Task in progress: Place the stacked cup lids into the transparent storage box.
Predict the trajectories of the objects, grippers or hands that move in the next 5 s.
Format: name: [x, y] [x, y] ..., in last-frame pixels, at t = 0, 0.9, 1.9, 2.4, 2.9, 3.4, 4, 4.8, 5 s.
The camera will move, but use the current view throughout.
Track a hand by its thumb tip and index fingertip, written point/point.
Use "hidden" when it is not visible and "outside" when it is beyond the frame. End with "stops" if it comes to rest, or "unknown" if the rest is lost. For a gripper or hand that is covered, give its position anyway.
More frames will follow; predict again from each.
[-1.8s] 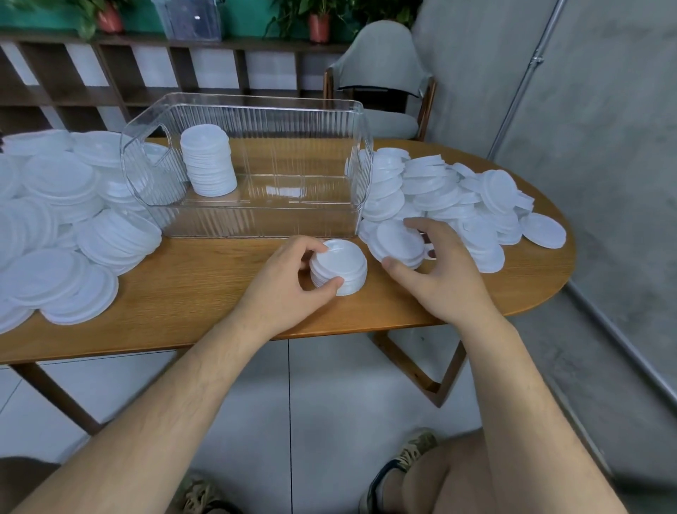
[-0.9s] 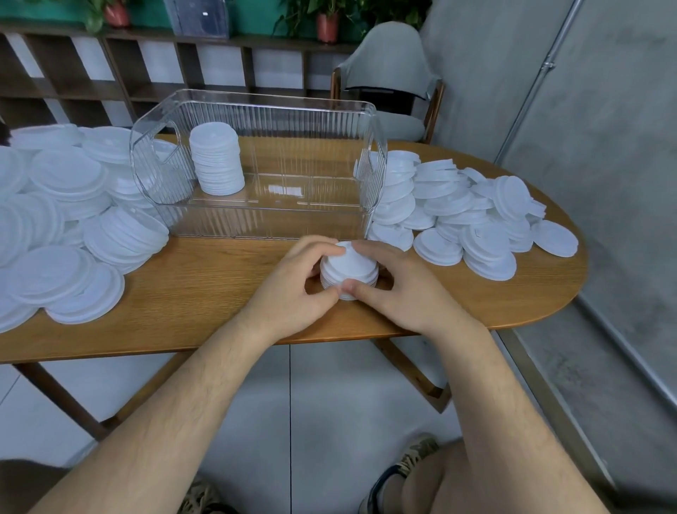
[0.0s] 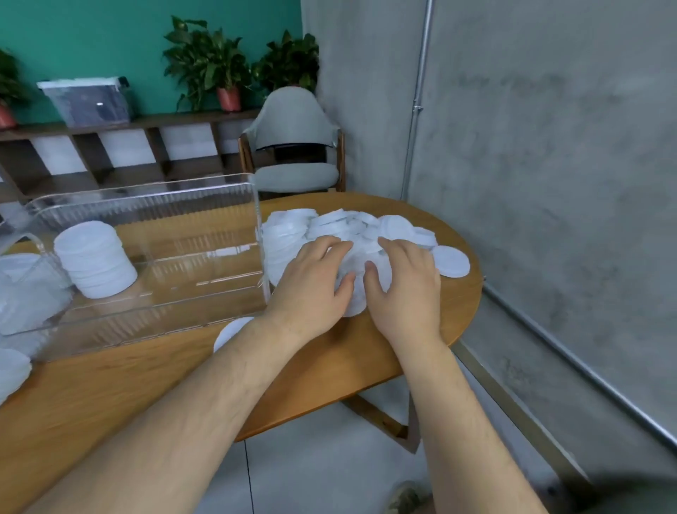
small bunch of white cup lids: [396, 229] [390, 230] [244, 327] [240, 336] [237, 328] [241, 328] [232, 329] stops
left hand: [350, 271]/[348, 240] [385, 240]/[377, 213] [228, 346]/[219, 317] [218, 359]/[217, 328] [225, 357]/[211, 317] [226, 353]/[215, 312] [325, 311]/[320, 283] [361, 294]/[364, 275] [354, 297]/[356, 278]
right hand: [370, 263]/[381, 241] [400, 244]/[408, 227] [252, 343]/[257, 317] [242, 352]/[252, 309] [229, 344]/[243, 290] [239, 339]/[246, 307] [337, 311]/[334, 288] [378, 290]/[397, 274] [377, 299]/[390, 283]

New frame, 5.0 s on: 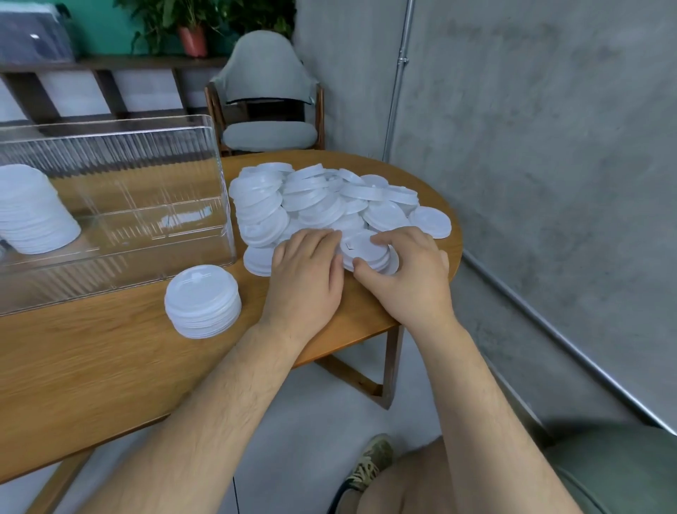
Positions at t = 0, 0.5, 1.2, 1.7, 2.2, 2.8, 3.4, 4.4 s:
small bunch of white cup lids: [365, 250] [297, 256] [202, 280] [200, 287] [206, 281] [195, 289] [202, 286] [202, 286]
small bunch of white cup lids: hidden hidden hidden hidden hidden [245, 175] [245, 175] [259, 184]
left hand: [332, 256]/[334, 236] [271, 282]/[267, 251] [173, 297]/[176, 269] [174, 304]/[174, 275] [202, 292]/[196, 260] [210, 328]/[186, 269] [204, 285]/[188, 235] [223, 309]/[196, 249]
right hand: [357, 257]/[370, 242] [291, 275]/[303, 250] [199, 300]/[209, 272] [201, 307]/[207, 277] [219, 290]/[219, 265] [203, 306]/[206, 274] [237, 235]/[244, 210] [244, 201]/[270, 177]

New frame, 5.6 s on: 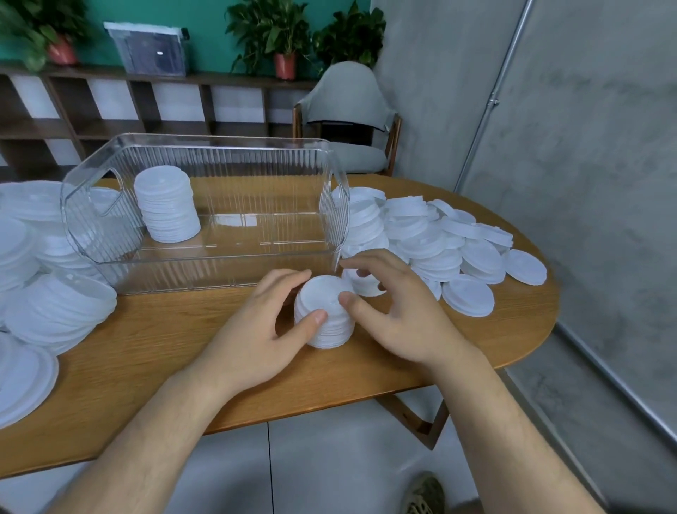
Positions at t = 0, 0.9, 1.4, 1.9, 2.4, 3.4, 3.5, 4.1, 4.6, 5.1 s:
small bunch of white cup lids: [362, 203] [375, 215] [392, 189] [343, 274] [330, 294] [326, 295] [326, 295] [326, 295] [326, 295] hidden
small bunch of white cup lids: hidden hidden [366, 239] [366, 239] [366, 239] [354, 242] [354, 244] [362, 240] [386, 257] [329, 285]
left hand: [323, 310]/[314, 270] [351, 223]/[367, 198] [386, 211]/[392, 182] [353, 297]/[331, 244] [335, 313]/[322, 273] [329, 329]/[311, 263] [328, 329]/[309, 261] [331, 331]/[315, 266] stops
right hand: [343, 294]/[339, 267] [366, 215]/[383, 197] [388, 201]/[404, 179] [356, 293]/[357, 260] [344, 309]/[342, 279] [338, 261]/[354, 212] [340, 261]/[353, 213] [350, 257]/[370, 213] [380, 275]/[402, 239] [327, 308]/[341, 265]

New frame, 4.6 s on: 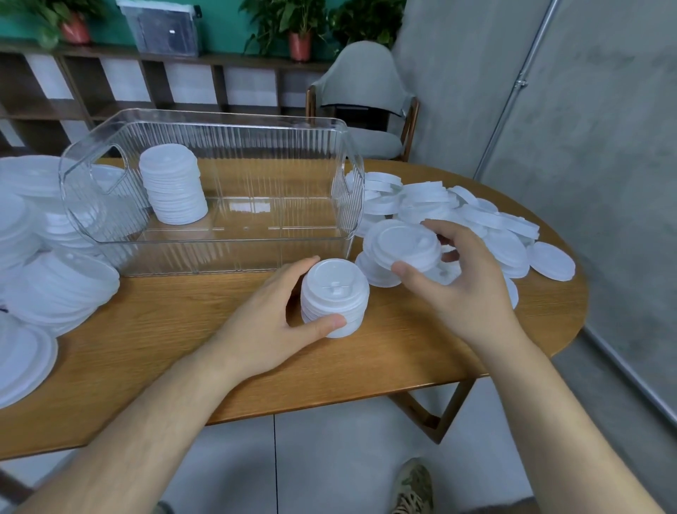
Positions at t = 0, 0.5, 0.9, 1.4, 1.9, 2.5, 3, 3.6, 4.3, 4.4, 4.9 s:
small bunch of white cup lids: [402, 246] [340, 274] [334, 280] [329, 279] [329, 279] [329, 279] hidden hidden hidden hidden hidden
small bunch of white cup lids: hidden [387, 242] [387, 242] [387, 242] [382, 241] [391, 246] [330, 273] stops
left hand: [341, 323]/[321, 254] [342, 320]/[320, 254] [344, 320]/[318, 253] [337, 315]/[326, 247] [335, 313]/[310, 241] [334, 305]/[314, 251] [339, 314]/[317, 256] [343, 314]/[339, 260] [349, 301]/[334, 247] [349, 302]/[334, 246] [347, 302]/[326, 244]
right hand: [395, 265]/[420, 227] [337, 298]/[353, 253] [333, 305]/[346, 259] [385, 251]/[399, 226] [368, 259]/[400, 228] [382, 259]/[402, 226] [322, 292]/[338, 246] [349, 270]/[357, 233] [364, 249]/[394, 224] [366, 252]/[393, 225] [376, 254]/[396, 228]

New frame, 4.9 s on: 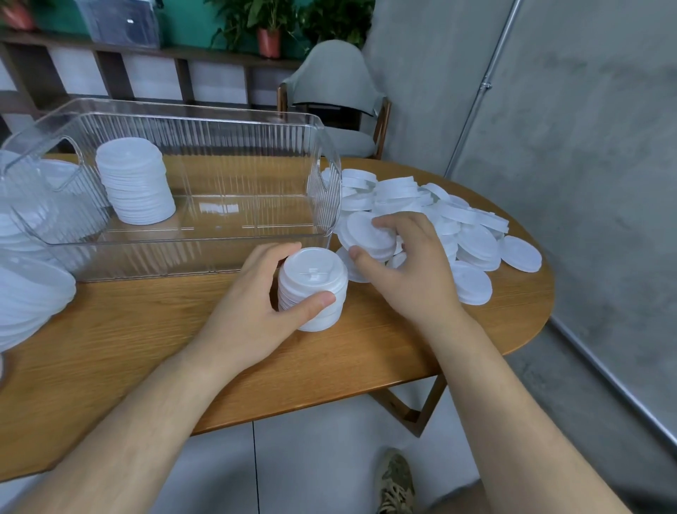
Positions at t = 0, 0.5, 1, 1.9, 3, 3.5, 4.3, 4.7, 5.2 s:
small bunch of white cup lids: [369, 234] [328, 258] [316, 266] [307, 266] [307, 266] hidden hidden hidden hidden
small bunch of white cup lids: hidden [418, 227] [418, 227] [415, 223] [349, 242] [295, 256] stops
small bunch of white cup lids: hidden hidden hidden [359, 262] [359, 262] [359, 262] [359, 262] [354, 266] [357, 279]
left hand: [328, 299]/[304, 241] [334, 303]/[307, 236] [333, 309]/[306, 236] [331, 304]/[304, 235] [333, 298]/[306, 241] [306, 298]/[277, 239] [319, 290]/[283, 231] stops
right hand: [356, 250]/[374, 224] [329, 283]/[330, 248] [320, 294]/[314, 259] [395, 230]/[424, 207] [336, 258]/[349, 226] [283, 282]/[294, 245] [362, 272]/[369, 253] [349, 282]/[359, 268] [342, 289]/[359, 266]

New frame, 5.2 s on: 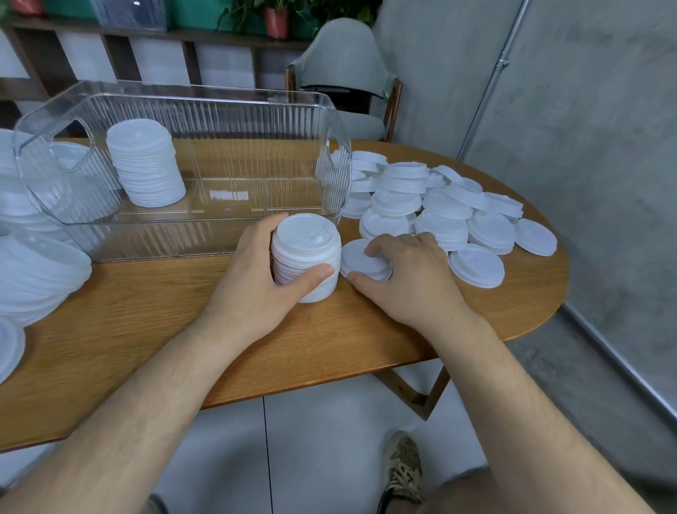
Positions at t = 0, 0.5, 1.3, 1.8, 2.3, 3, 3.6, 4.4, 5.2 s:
small bunch of white cup lids: [366, 260] [332, 216] [302, 234] [303, 234] [303, 234] [303, 234] hidden hidden hidden
small bunch of white cup lids: [417, 254] [417, 254] [417, 254] [418, 252] [418, 251] [392, 247] [316, 222] [300, 235] [305, 233]
left hand: [326, 271]/[291, 212] [329, 272]/[292, 213] [283, 245]/[285, 214] [291, 246]/[282, 212] [292, 248]/[286, 214] [292, 249]/[287, 215] [267, 232]/[278, 211] [289, 246]/[295, 215] [295, 247]/[292, 213]
right hand: [351, 271]/[368, 247] [331, 234]/[339, 206] [298, 258]/[308, 227] [346, 232]/[366, 202] [401, 249]/[433, 247] [372, 258]/[401, 237] [304, 242]/[327, 204] [294, 262]/[312, 214] [430, 250]/[469, 232]

